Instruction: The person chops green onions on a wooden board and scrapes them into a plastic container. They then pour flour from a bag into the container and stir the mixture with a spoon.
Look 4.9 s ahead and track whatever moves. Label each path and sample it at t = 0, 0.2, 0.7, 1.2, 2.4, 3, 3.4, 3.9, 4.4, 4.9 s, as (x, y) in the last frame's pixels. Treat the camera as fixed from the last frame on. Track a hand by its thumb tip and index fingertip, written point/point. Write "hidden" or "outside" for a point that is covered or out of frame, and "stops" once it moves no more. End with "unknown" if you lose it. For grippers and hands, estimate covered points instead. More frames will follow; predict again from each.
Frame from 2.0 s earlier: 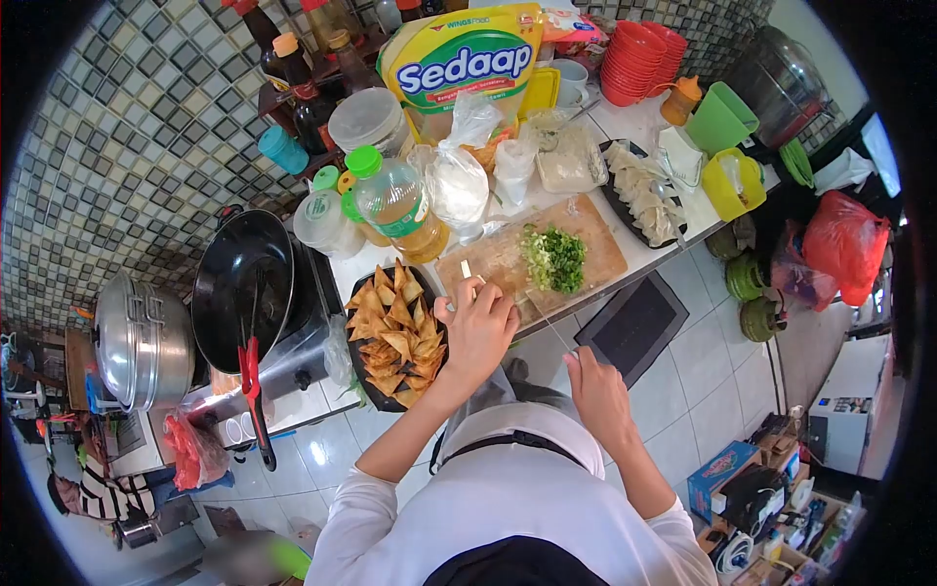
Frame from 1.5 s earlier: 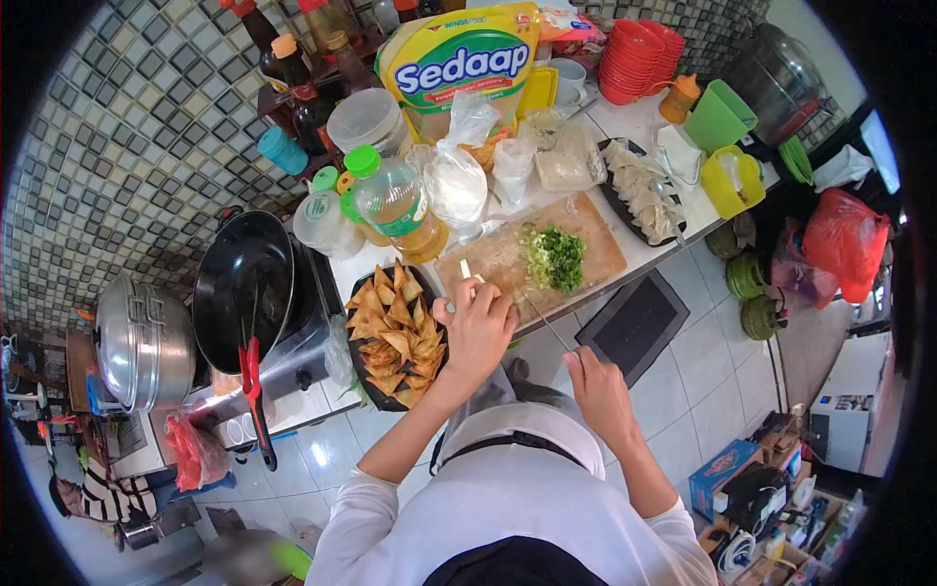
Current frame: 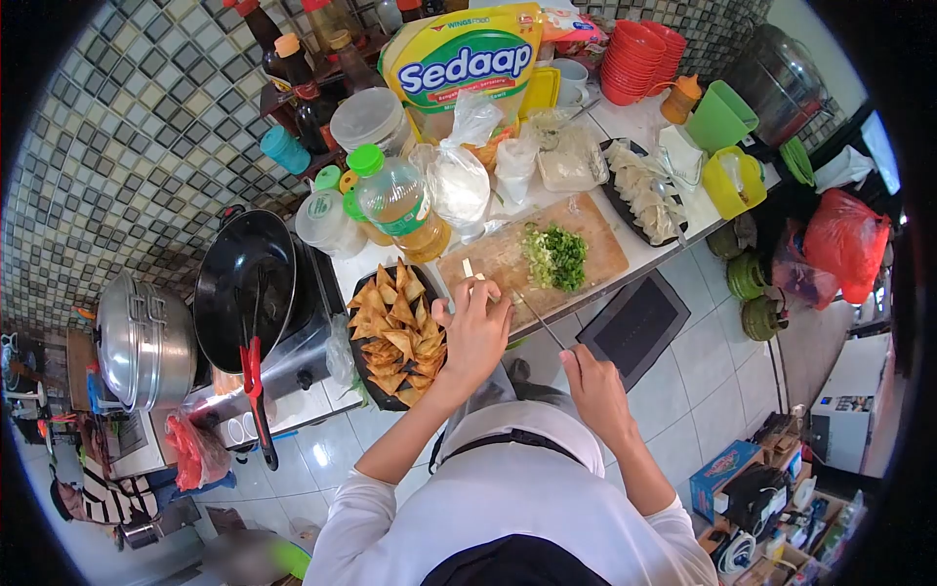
kitchen knife: (549, 330) (546, 327) (547, 331) (547, 329) (544, 329) (534, 325) (551, 315) (563, 315) (567, 345) (558, 313)
white green onion stalk piece: (480, 278) (480, 278) (480, 278) (480, 278) (480, 278) (480, 278) (483, 282) (486, 287) (488, 291) (497, 293)
left hand: (507, 313)/(505, 308) (507, 313)/(503, 308) (508, 313)/(502, 311) (507, 315)/(503, 312) (506, 318)/(503, 314) (509, 316)/(505, 314) (504, 284)/(502, 276) (514, 314)/(544, 292) (473, 285)/(480, 265) (491, 302)/(498, 287)
right hand: (565, 355)/(574, 367) (561, 350)/(571, 359) (562, 353)/(572, 363) (563, 351)/(573, 361) (563, 350)/(568, 359) (555, 343)/(560, 352) (570, 338)/(570, 348) (569, 341)/(582, 334) (581, 361)/(588, 364) (580, 339)/(583, 348)

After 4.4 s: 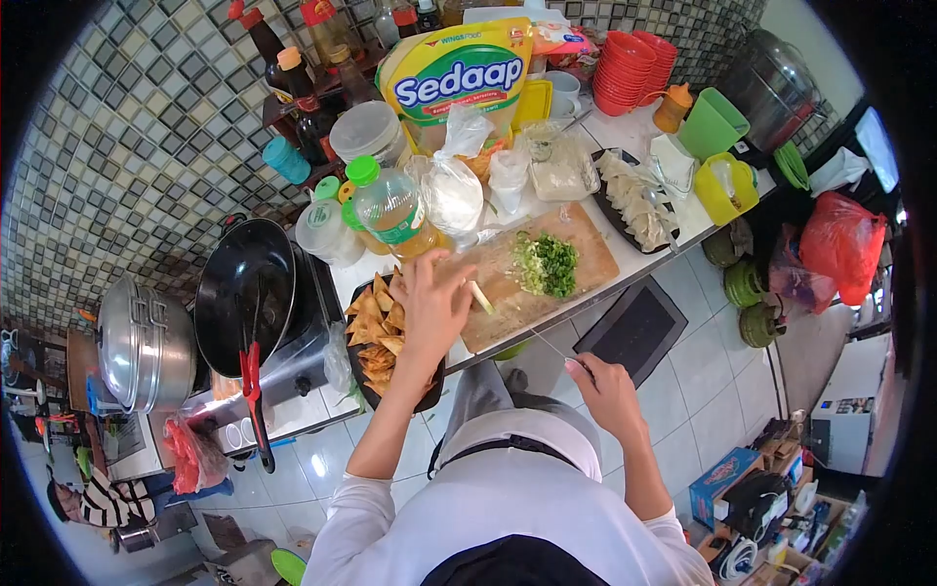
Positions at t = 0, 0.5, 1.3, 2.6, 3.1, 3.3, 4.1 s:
kitchen knife: (558, 350) (549, 319) (541, 331) (539, 317) (537, 323) (539, 328) (535, 312)
left hand: (466, 292)/(472, 272) (483, 308)/(490, 294) (509, 311)/(508, 302) stops
right hand: (572, 365)/(579, 368) (570, 344)/(574, 353) (560, 358)/(562, 357) (556, 339)/(562, 344) (551, 346)/(558, 351) (547, 344)/(557, 349) (552, 337)/(556, 338)

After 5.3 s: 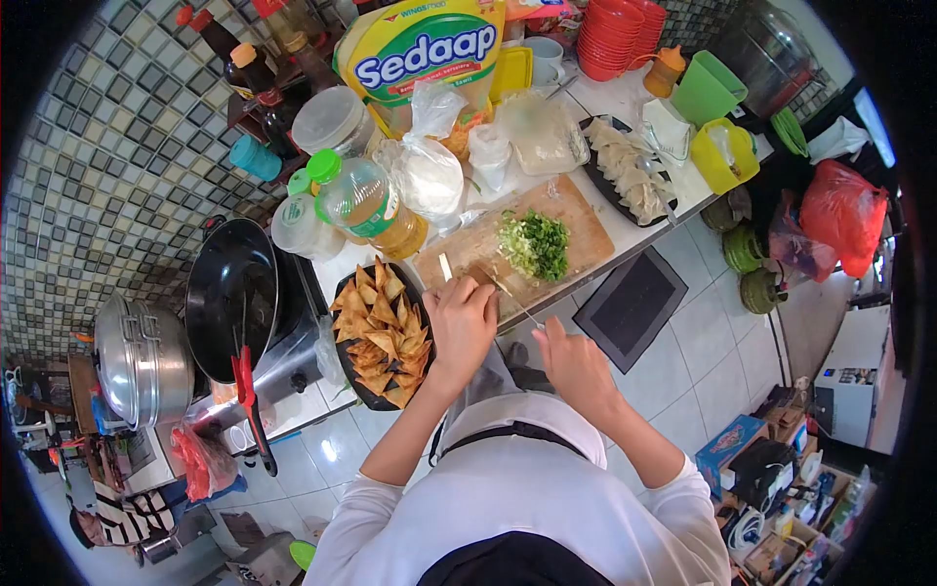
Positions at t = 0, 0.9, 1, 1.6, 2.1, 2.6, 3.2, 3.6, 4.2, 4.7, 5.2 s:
kitchen knife: (527, 314) (537, 311) (539, 311) (542, 296) (570, 302) (550, 314) (551, 325) (531, 320) (531, 319) (523, 311) (550, 323)
left hand: (494, 297)/(491, 295) (489, 302)/(487, 296) (488, 302)/(486, 296) (518, 306)/(514, 281) (514, 291)/(510, 258) (487, 304)/(480, 296) (486, 299)/(481, 295) (492, 297)/(488, 286) stops
right hand: (538, 339)/(555, 339) (545, 334)/(563, 333) (548, 334)/(567, 334) (554, 329)/(569, 313) (585, 341)/(600, 330) (569, 345)/(580, 339) (563, 344)/(569, 344) (556, 350)/(558, 355) (557, 351)/(561, 349) (547, 340)/(554, 346) (558, 344)/(575, 349)

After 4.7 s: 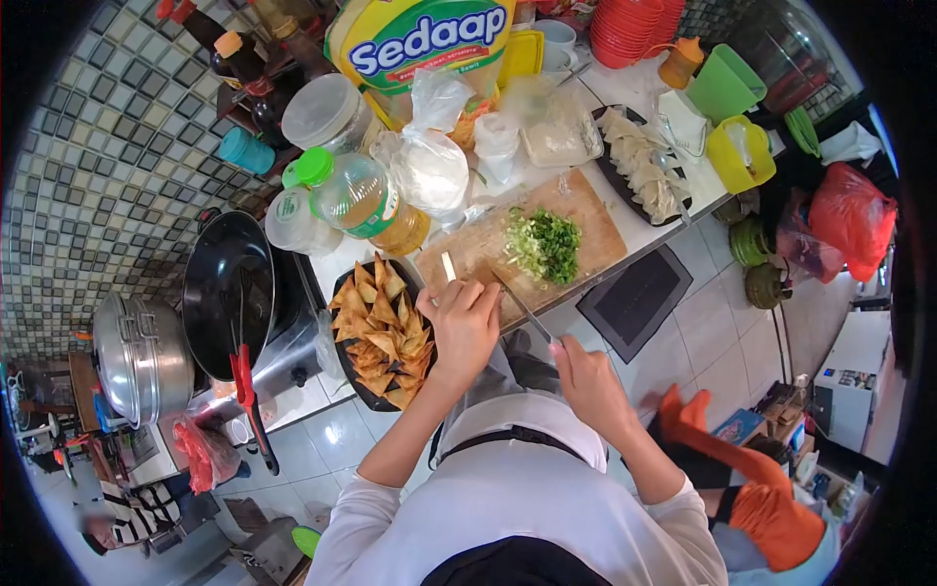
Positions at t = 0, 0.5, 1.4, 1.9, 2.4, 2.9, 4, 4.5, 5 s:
kitchen knife: (530, 316) (558, 330) (526, 319) (539, 314) (530, 327) (528, 316) (525, 319) (521, 321) (516, 319)
left hand: (497, 298)/(496, 293) (494, 297)/(495, 293) (493, 300)/(492, 297) (494, 306)/(491, 300) (491, 306)/(487, 302) (490, 307)/(489, 300) (486, 305)/(485, 302) stops
right hand: (554, 349)/(561, 353) (566, 353)/(583, 357) (536, 342)/(551, 348) (560, 342)/(573, 351) (539, 354)/(558, 360) (548, 345)/(566, 351) (544, 349)/(562, 354) (540, 351)/(555, 357) (529, 345)/(547, 349)

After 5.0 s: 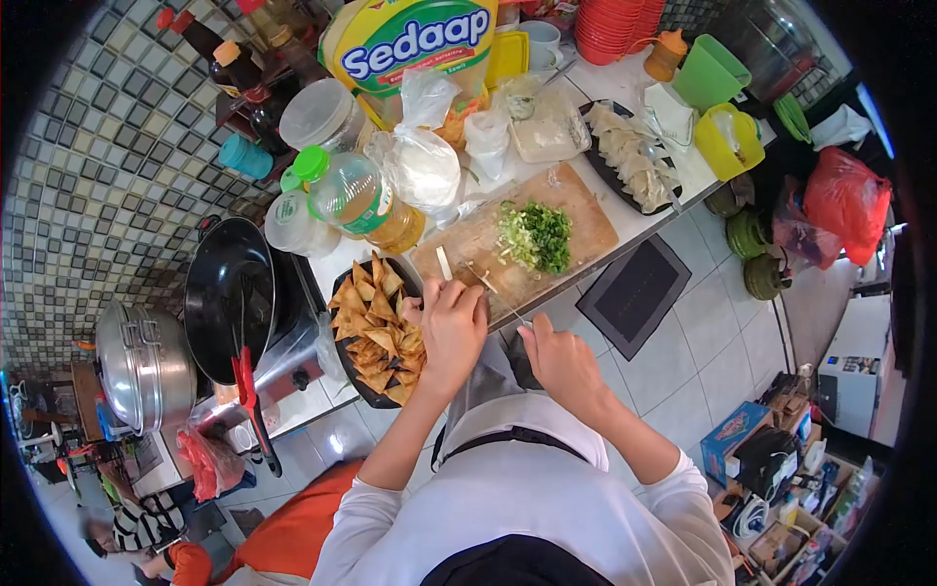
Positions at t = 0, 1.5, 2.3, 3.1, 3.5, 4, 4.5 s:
right hand: (525, 333)/(543, 338) (547, 329)/(563, 337) (524, 331)/(544, 336) (532, 337)/(547, 346) (518, 328)/(538, 333) (537, 328)/(552, 334) (517, 330)/(536, 337)

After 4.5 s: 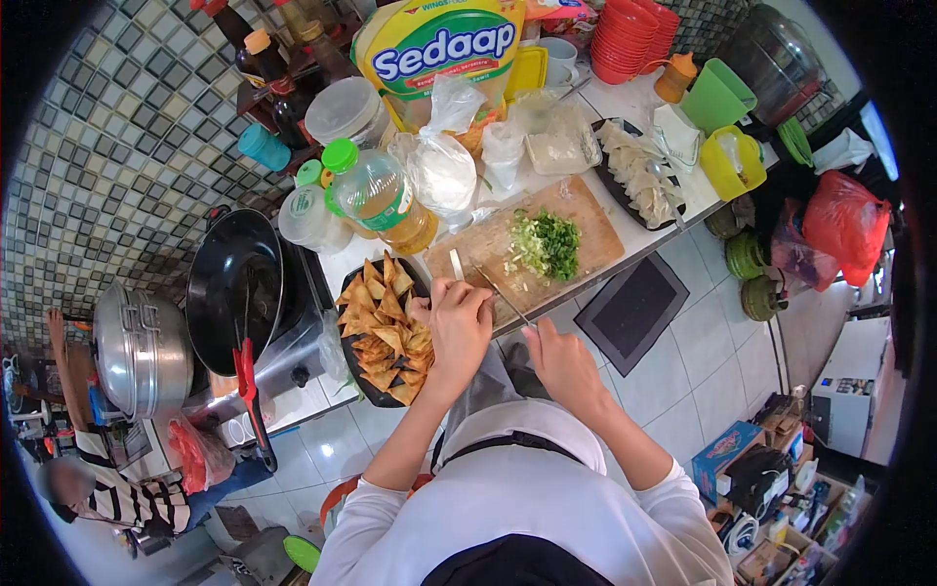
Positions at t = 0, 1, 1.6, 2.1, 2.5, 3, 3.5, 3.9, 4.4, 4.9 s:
kitchen knife: (512, 306) (525, 302) (516, 313) (526, 322) (523, 302) (513, 315) (508, 313) (521, 306) (513, 318) (508, 314)
right hand: (525, 333)/(543, 341) (548, 329)/(562, 338) (530, 343)/(549, 349) (544, 351)/(563, 355) (547, 330)/(564, 336) (534, 347)/(553, 353) (525, 340)/(544, 345) (542, 334)/(558, 342) (532, 350)/(547, 358) (523, 339)/(540, 345)

